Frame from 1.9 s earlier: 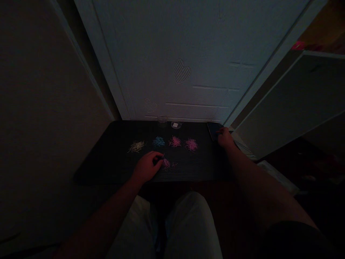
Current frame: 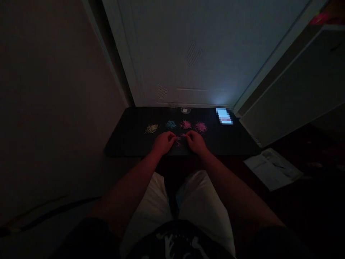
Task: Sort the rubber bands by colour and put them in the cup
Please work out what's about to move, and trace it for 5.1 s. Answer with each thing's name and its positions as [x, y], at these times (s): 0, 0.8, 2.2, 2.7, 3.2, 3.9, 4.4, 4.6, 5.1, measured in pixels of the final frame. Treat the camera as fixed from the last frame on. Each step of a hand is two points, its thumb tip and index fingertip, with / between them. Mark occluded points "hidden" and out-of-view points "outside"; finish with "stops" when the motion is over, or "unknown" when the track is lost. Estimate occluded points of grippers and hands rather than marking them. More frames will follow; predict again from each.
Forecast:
right hand: [186, 136]/[185, 137] [187, 136]/[186, 136] [188, 135]/[187, 136] [188, 123]/[188, 124] [188, 117]/[188, 120] [189, 144]/[187, 143] [188, 129]/[188, 130] [188, 122]/[188, 124] [180, 141]/[178, 132]

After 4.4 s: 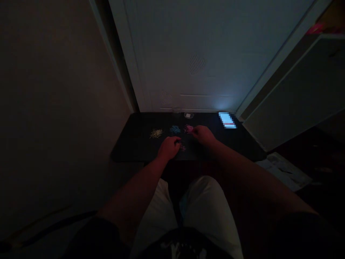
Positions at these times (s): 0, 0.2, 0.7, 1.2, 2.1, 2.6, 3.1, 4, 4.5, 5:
small bunch of pink rubber bands: [183, 147] [183, 148] [181, 146] [178, 142] [190, 127] hidden hidden hidden hidden hidden
left hand: [179, 144]/[182, 140] [181, 144]/[182, 140] [179, 144]/[180, 141] [172, 143]/[178, 139] [161, 136]/[162, 137] [161, 134]/[161, 139] [161, 134]/[161, 139] [160, 134]/[160, 140] [160, 136]/[159, 141] [139, 141]/[139, 146]
right hand: [192, 134]/[192, 135] [192, 127]/[191, 129] [185, 145]/[182, 137] [180, 147]/[178, 145] [189, 128]/[189, 125] [172, 152]/[172, 150] [175, 145]/[175, 146] [187, 130]/[186, 131] [192, 124]/[190, 125] [167, 131]/[167, 124]

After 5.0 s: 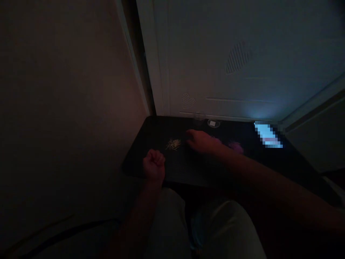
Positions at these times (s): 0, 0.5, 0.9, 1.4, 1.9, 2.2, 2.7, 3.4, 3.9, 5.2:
clear plastic cup: [200, 118] [200, 118] [200, 118] [200, 118] [200, 118] [200, 118] [201, 118] [177, 136] [166, 153] [168, 152]
bunch of yellow rubber bands: [174, 145] [170, 146] hidden hidden hidden hidden hidden hidden [164, 154] [169, 153]
left hand: [154, 153]/[154, 160] [147, 155]/[148, 162] [148, 154]/[149, 161] [151, 143]/[151, 149] [186, 126]/[186, 118] [194, 130]/[192, 116] [202, 127]/[197, 115] [179, 146]/[174, 130] [177, 160]/[167, 146] [176, 157]/[165, 145]
right hand: [187, 142]/[187, 132] [164, 148]/[169, 139] [171, 142]/[170, 142] [168, 145]/[173, 147] [174, 137]/[176, 146] [179, 132]/[182, 142] [184, 129]/[185, 141] [200, 114]/[198, 129] [165, 128]/[169, 140] [166, 131]/[164, 140]

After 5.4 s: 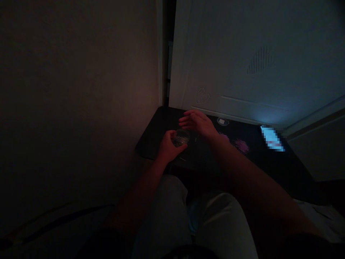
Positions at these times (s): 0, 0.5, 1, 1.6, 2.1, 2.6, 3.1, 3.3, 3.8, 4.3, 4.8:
clear plastic cup: [181, 138] [174, 135] [174, 134] [174, 134] [177, 136] [182, 138] [175, 134] [174, 132] [183, 139] stops
bunch of yellow rubber bands: [181, 140] [175, 136] [174, 135] [175, 135] [178, 137] [181, 139] [174, 136] [173, 135] [180, 141] stops
left hand: [186, 146]/[176, 133] [180, 142]/[170, 129] [179, 141]/[169, 129] [179, 141]/[170, 129] [181, 143]/[173, 130] [185, 146]/[177, 132] [181, 139]/[170, 130] [181, 140]/[172, 129] [186, 147]/[179, 133] stops
right hand: [190, 114]/[183, 116] [197, 141]/[195, 143] [191, 140]/[188, 141] [184, 156]/[183, 159] [188, 142]/[187, 143] [189, 131]/[182, 129] [201, 145]/[198, 146] [205, 147]/[203, 147] [195, 138]/[203, 125] [198, 134]/[197, 133] [200, 140]/[198, 140]

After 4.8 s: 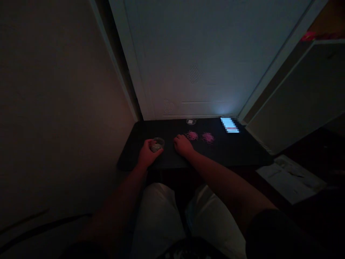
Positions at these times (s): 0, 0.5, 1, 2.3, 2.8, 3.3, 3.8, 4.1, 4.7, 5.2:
bunch of blue rubber bands: [177, 141] [179, 142] [181, 142] [180, 141] [177, 136] [158, 143] [159, 147] stops
right hand: [175, 142]/[174, 143] [183, 141]/[181, 130] [191, 143]/[189, 133] [182, 143]/[180, 139] [179, 134]/[176, 135] [161, 141]/[159, 141] [160, 139]/[159, 141] [184, 133]/[177, 130] [176, 144]/[175, 142] [181, 142]/[180, 142]

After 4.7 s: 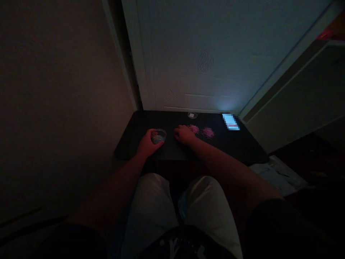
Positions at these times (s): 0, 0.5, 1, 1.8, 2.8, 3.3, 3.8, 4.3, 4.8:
small bunch of blue rubber bands: [177, 137] [179, 137] [182, 137] [184, 137] [187, 130] [160, 134] hidden hidden hidden
right hand: [176, 136]/[175, 135] [181, 135]/[179, 135] [180, 140]/[179, 134] [182, 145]/[182, 133] [187, 127]/[185, 127] [160, 133]/[157, 129] [190, 139]/[186, 137] [180, 135]/[178, 136] [178, 118]/[174, 118]

